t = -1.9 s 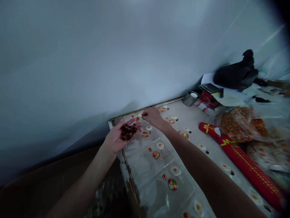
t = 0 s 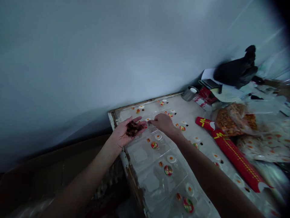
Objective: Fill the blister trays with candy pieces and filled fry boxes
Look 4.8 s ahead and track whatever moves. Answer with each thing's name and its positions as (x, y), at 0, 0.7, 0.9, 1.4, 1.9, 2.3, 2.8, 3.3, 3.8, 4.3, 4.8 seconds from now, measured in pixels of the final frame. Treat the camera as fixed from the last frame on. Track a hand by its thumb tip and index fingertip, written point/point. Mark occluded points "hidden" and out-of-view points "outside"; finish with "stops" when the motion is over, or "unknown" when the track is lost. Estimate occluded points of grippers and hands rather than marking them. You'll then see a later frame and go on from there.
handful of brown cola gummies: (133, 128) (138, 131) (141, 134) (151, 141) (150, 145) (161, 154) (167, 156) (178, 164) (185, 174) (195, 187) (215, 202)
brown cola gummy: hidden hidden hidden hidden (187, 160) (177, 161) hidden hidden hidden hidden (179, 161)
left hand: (133, 119)/(140, 118) (139, 121)/(146, 121) (142, 124)/(148, 123) (154, 130)/(161, 129) (155, 135)/(161, 135) (166, 142)/(174, 142) (173, 145)/(180, 144) (182, 151)/(192, 155) (192, 161)/(203, 166) (200, 170)/(212, 175) (224, 187)/(237, 195)
right hand: (150, 121)/(155, 125) (165, 140)/(163, 138) (166, 144)/(162, 144) (161, 143)/(157, 143) (187, 162)/(187, 160) (178, 162)/(180, 163) (177, 163)/(175, 161) (209, 209)/(205, 204) (207, 191)/(203, 185) (235, 208)/(228, 202) outside

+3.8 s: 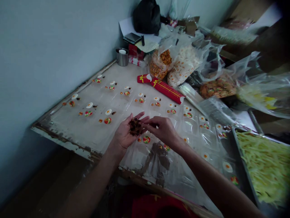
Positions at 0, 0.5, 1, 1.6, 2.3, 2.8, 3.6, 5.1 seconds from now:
handful of brown cola gummies: (135, 127) (144, 129) (155, 128) (172, 140) (170, 131) (182, 138) (197, 150) (212, 153)
brown cola gummy: hidden hidden hidden hidden hidden hidden (236, 156) (248, 173)
left hand: (134, 115)/(144, 113) (141, 117)/(150, 114) (155, 116)/(164, 115) (172, 128)/(181, 125) (173, 121)/(180, 119) (188, 127)/(192, 127) (202, 140)/(210, 142) (220, 142)/(224, 144)
right hand: (146, 126)/(143, 124) (158, 123)/(157, 123) (174, 141)/(170, 140) (182, 150)/(181, 145) (211, 148)/(208, 144) (195, 140)/(194, 140) (238, 159)/(235, 154) (252, 175)/(248, 174)

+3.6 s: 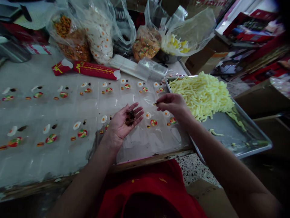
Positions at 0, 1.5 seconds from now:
handful of brown cola gummies: (130, 117) (144, 112)
brown cola gummy: (156, 104) (175, 112)
left hand: (129, 106)/(138, 104) (145, 99)/(151, 99)
right hand: (157, 106)/(156, 103) (177, 111)/(175, 112)

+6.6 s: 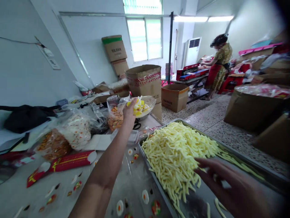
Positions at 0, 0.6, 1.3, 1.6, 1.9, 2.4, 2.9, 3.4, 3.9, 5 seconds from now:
handful of yellow and white candies: (135, 105) (92, 192) (108, 162) (108, 162) (105, 163) (103, 171) (99, 167) (95, 168) hidden (75, 190)
left hand: (136, 97)/(135, 100) (95, 185)/(97, 181) (103, 153)/(106, 155) (103, 153)/(108, 155) (100, 153)/(105, 155) (100, 161)/(104, 162) (96, 157)/(98, 157) (92, 158)/(93, 159) unknown
right hand: (199, 171)/(196, 162) (86, 203)/(101, 186) (136, 152)/(138, 155) (136, 153)/(140, 156) (137, 154)/(140, 157) (107, 158)/(112, 153) (100, 157)/(106, 153) (115, 147)/(117, 146) (119, 153)/(122, 153) (83, 170)/(88, 170)

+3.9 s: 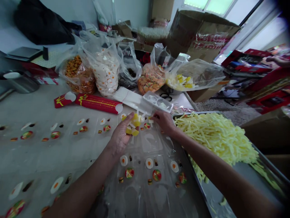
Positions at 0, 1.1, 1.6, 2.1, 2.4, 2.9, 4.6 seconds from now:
handful of yellow and white candies: hidden (111, 133) (102, 147) (90, 141) (84, 138) (60, 148) (6, 164)
right hand: (151, 117)/(153, 118) (124, 119)/(124, 120) (110, 133)/(118, 129) (110, 123)/(113, 119) (108, 121)/(113, 122) (90, 120)/(94, 121) (13, 142)/(29, 138)

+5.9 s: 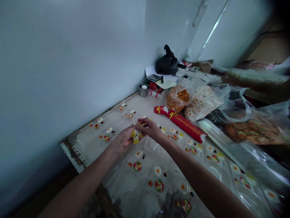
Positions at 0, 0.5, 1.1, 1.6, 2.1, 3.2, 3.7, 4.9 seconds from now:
handful of yellow and white candies: (136, 135) (124, 125) (122, 129) (110, 121) (107, 127) (69, 149) (79, 144) (100, 142)
left hand: (141, 125)/(143, 123) (126, 116)/(128, 115) (127, 123)/(129, 120) (109, 114)/(110, 112) (103, 126)/(105, 116) (69, 144)/(64, 138) (78, 144)/(73, 136) (98, 142)/(94, 131)
right hand: (137, 127)/(138, 121) (136, 113)/(139, 111) (128, 115)/(130, 118) (129, 106)/(129, 106) (112, 127)/(107, 119) (107, 123)/(104, 120) (101, 126)/(104, 125) (105, 138)/(111, 140)

